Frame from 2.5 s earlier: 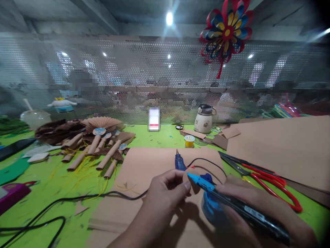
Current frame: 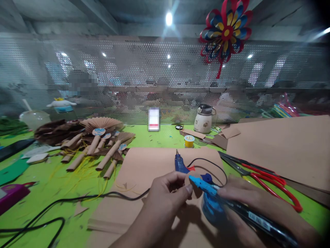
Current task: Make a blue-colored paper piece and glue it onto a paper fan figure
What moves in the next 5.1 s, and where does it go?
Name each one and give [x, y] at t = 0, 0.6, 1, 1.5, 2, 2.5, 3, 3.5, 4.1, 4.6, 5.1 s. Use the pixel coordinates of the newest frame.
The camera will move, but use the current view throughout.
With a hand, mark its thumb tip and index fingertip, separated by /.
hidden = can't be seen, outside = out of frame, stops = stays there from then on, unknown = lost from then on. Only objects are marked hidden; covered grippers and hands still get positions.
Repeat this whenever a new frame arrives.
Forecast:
black marker with blue paint-covered tip: [237, 207] [238, 207] [239, 207] [245, 201] [249, 203] [249, 207] [249, 208] [247, 208] stops
left hand: [198, 187]/[198, 192] [198, 187]/[198, 192] [196, 186]/[196, 190] [197, 185]/[196, 185] [195, 184]/[192, 186] [195, 185]/[192, 185] [196, 184]/[194, 184] stops
right hand: [230, 204]/[219, 200] [230, 203]/[219, 198] [239, 204]/[221, 200] [239, 204]/[231, 188] [245, 206]/[233, 196] [241, 207]/[233, 195] [241, 207]/[234, 199] [238, 205]/[233, 199] [237, 205]/[232, 201] [242, 206]/[231, 202] [235, 207]/[231, 202]

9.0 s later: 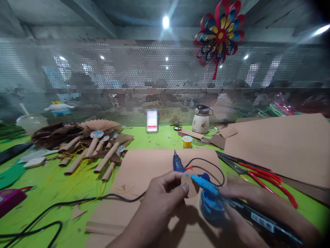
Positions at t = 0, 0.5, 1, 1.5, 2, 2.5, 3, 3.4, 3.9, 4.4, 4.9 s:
black marker with blue paint-covered tip: [240, 207] [248, 207] [243, 211] [235, 210] [236, 210] [250, 203] [244, 205] [240, 202] [241, 199] [244, 201] [243, 204]
right hand: [236, 205]/[225, 198] [241, 208]/[232, 195] [232, 207]/[225, 199] [221, 206]/[215, 201] [224, 205]/[213, 200] [243, 205]/[237, 194] [236, 205]/[231, 193] [233, 205]/[229, 194] [232, 202]/[228, 191] [238, 203]/[232, 194] [235, 205]/[232, 195]

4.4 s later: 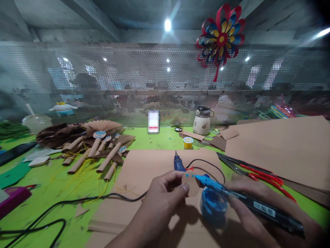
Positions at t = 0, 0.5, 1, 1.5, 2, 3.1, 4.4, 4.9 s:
black marker with blue paint-covered tip: [244, 200] [243, 203] [239, 201] [241, 205] [253, 201] [238, 178] [238, 183] [239, 181]
small brown paper circle: [190, 183] [190, 183] [191, 184] [191, 185] [190, 184] [192, 182] [195, 187] [195, 188]
left hand: [194, 185]/[195, 184] [195, 185]/[195, 184] [197, 186]/[196, 186] [196, 186]/[196, 187] [194, 185]/[193, 186] [195, 185]/[195, 187] [198, 190]/[198, 193] [197, 190]/[200, 191]
right hand: [238, 202]/[232, 193] [235, 204]/[232, 195] [231, 205]/[228, 192] [232, 207]/[227, 195] [248, 200]/[242, 190] [233, 167]/[233, 175] [236, 181]/[233, 182] [238, 178]/[234, 180]

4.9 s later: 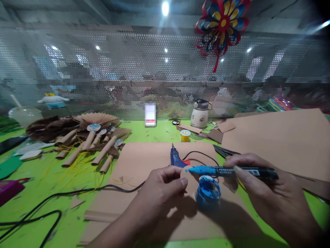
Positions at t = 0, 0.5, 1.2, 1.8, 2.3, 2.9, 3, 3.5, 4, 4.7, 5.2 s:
right hand: [232, 168]/[228, 170] [234, 168]/[231, 171] [233, 169]/[229, 171] [234, 168]/[230, 170] [236, 162]/[232, 166] [238, 161]/[234, 166] [238, 161]/[234, 166] [237, 163]/[234, 168] [233, 164]/[232, 170] stops

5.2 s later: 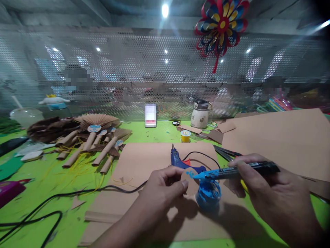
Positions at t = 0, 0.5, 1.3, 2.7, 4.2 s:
right hand: [234, 163]/[234, 170] [244, 164]/[238, 167] [236, 163]/[235, 169] [233, 167]/[232, 172] [240, 161]/[238, 167]

